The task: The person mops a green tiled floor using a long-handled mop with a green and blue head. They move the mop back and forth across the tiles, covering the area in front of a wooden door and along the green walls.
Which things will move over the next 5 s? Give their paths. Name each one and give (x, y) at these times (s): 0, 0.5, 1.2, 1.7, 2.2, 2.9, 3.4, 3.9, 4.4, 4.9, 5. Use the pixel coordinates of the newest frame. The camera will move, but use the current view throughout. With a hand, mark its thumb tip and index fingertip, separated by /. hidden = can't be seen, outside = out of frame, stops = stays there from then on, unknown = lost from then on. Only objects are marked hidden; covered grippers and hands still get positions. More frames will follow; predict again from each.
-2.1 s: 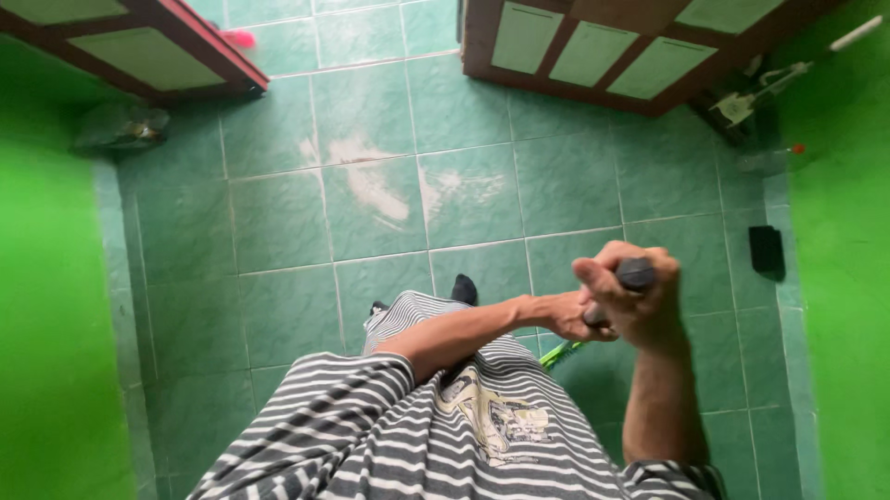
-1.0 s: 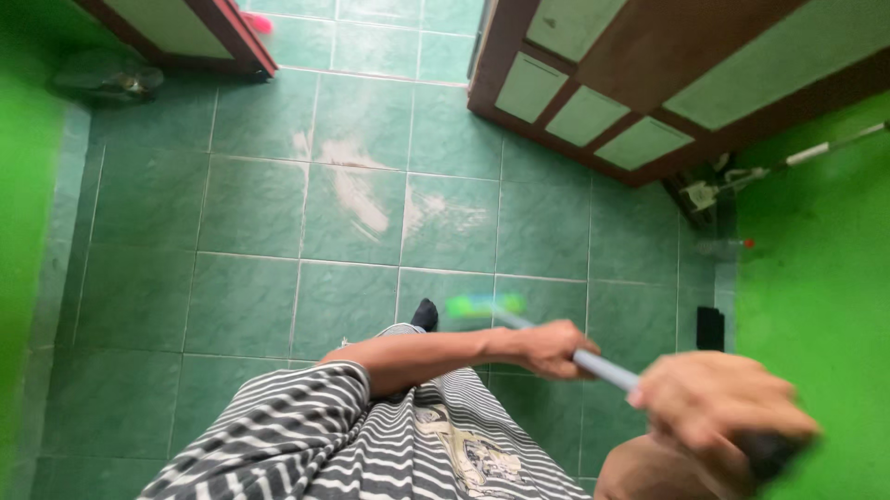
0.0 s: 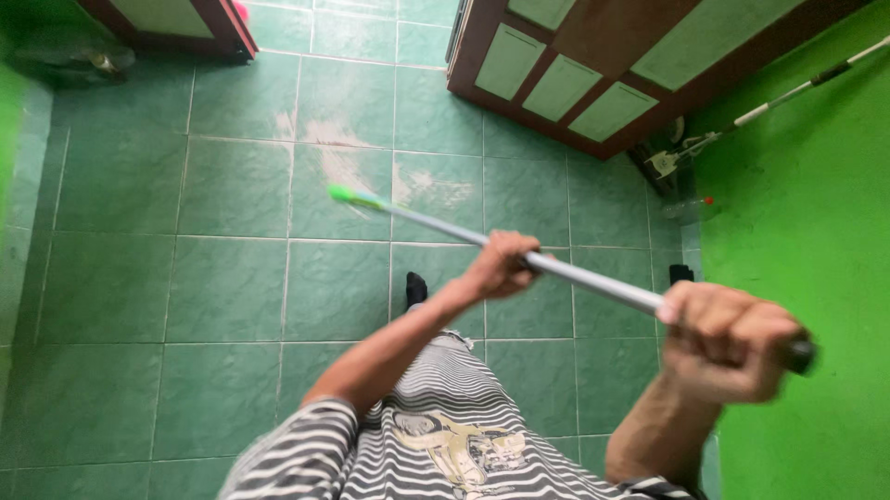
long-handled mop with green and blue head: (551, 265) (568, 391) (681, 448) outside (762, 492) (875, 477) (777, 366) (835, 302) outside (683, 161) (711, 132)
left hand: (544, 264)/(530, 260) (554, 391)/(562, 379) (626, 411)/(626, 411) outside (697, 452)/(692, 451) (809, 471)/(812, 463) (707, 364)/(700, 357) (761, 300)/(756, 298) (848, 309)/(831, 305) (645, 166)/(641, 160) (673, 141)/(660, 141)
right hand: (792, 327)/(744, 360) (621, 445)/(629, 477) outside outside outside outside outside outside outside (781, 177)/(777, 190) (842, 145)/(823, 159)

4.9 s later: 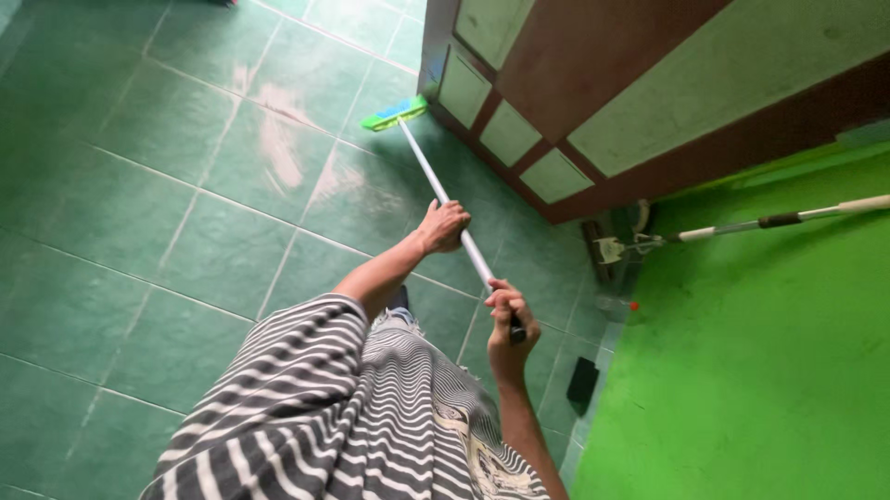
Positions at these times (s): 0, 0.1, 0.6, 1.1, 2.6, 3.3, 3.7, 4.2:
long-handled mop with green and blue head: (469, 244) (470, 222) (499, 252) (428, 106) (377, 419) outside outside outside
left hand: (470, 236)/(466, 229) (480, 219)/(465, 214) (525, 276)/(510, 275) (435, 118)/(423, 115) (390, 383)/(400, 393) (342, 496)/outside outside outside
right hand: (504, 298)/(500, 311) (523, 285)/(515, 294) (493, 202)/(509, 221) (447, 122)/(456, 135) (287, 427)/(325, 398) outside outside outside

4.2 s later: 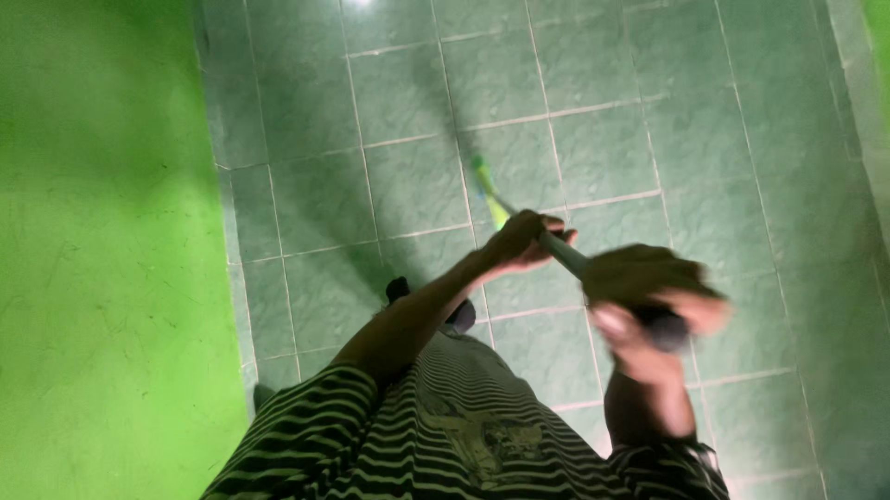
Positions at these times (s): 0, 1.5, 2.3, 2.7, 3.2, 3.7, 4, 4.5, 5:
long-handled mop with green and blue head: (553, 246) (381, 166) (392, 23) outside outside outside outside outside outside
left hand: (573, 238)/(554, 245) (400, 188)/(397, 190) (413, 79)/(407, 99) (433, 29)/(430, 31) (277, 42)/(277, 59) (309, 22)/(307, 22) outside outside outside
right hand: (596, 291)/(603, 299) (362, 79)/(367, 106) outside outside outside outside outside outside outside

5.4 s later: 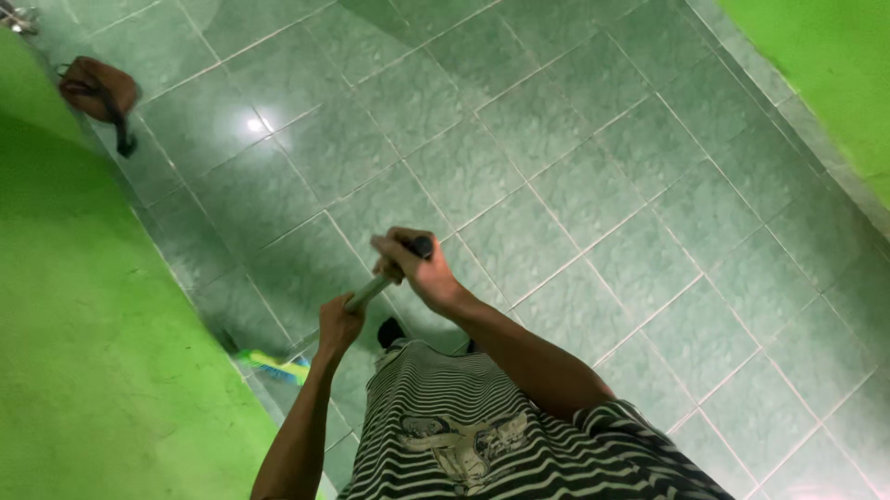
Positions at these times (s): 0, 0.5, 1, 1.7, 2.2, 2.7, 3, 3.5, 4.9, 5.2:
long-handled mop with green and blue head: (362, 297) (378, 206) (339, 194) (517, 34) (350, 81) outside outside outside outside outside
left hand: (363, 297)/(357, 299) (430, 235)/(430, 234) (354, 226)/(349, 233) (516, 93)/(500, 100) (352, 106)/(344, 112) (472, 2)/(463, 8) (489, 13)/(469, 18) (488, 20)/(478, 27) outside outside
right hand: (379, 235)/(388, 262) (351, 244)/(358, 241) (364, 114)/(361, 135) outside (395, 18)/(386, 34) outside outside outside outside outside

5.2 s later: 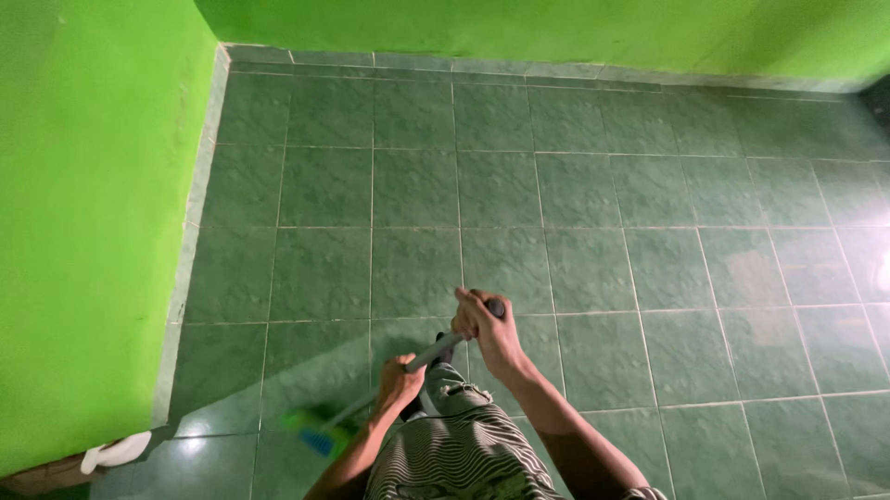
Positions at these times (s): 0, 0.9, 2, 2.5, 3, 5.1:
long-handled mop with green and blue head: (420, 361) (454, 228) (350, 163) (426, 119) (460, 100) (364, 14)
left hand: (428, 352)/(418, 361) (455, 243)/(449, 257) (373, 191)/(366, 199) (446, 157)/(430, 162) (466, 138)/(453, 144) (375, 22)/(362, 17)
right hand: (466, 280)/(474, 309) (465, 150)/(474, 178) (363, 66)/(364, 95) (515, 36)/(510, 78) (513, 17)/(503, 40) (390, 17)/(385, 24)

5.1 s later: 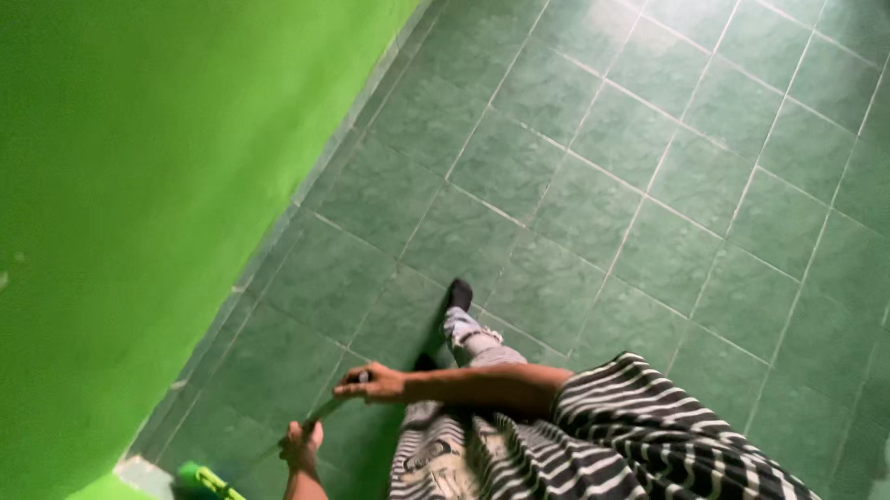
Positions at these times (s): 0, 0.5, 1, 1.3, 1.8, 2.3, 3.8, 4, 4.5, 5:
long-handled mop with green and blue head: (317, 415) (506, 168) (682, 173) (642, 195) (619, 84) outside outside outside outside outside
left hand: (328, 397)/(309, 408) (504, 181)/(501, 175) (636, 222)/(639, 218) (635, 254)/(618, 254) (599, 121)/(605, 116) (597, 25)/(576, 21) outside outside outside outside
right hand: (342, 386)/(337, 386) (559, 92)/(558, 129) (841, 139)/(833, 179) (691, 86)/(695, 117) (635, 62)/(633, 76) outside outside outside outside outside

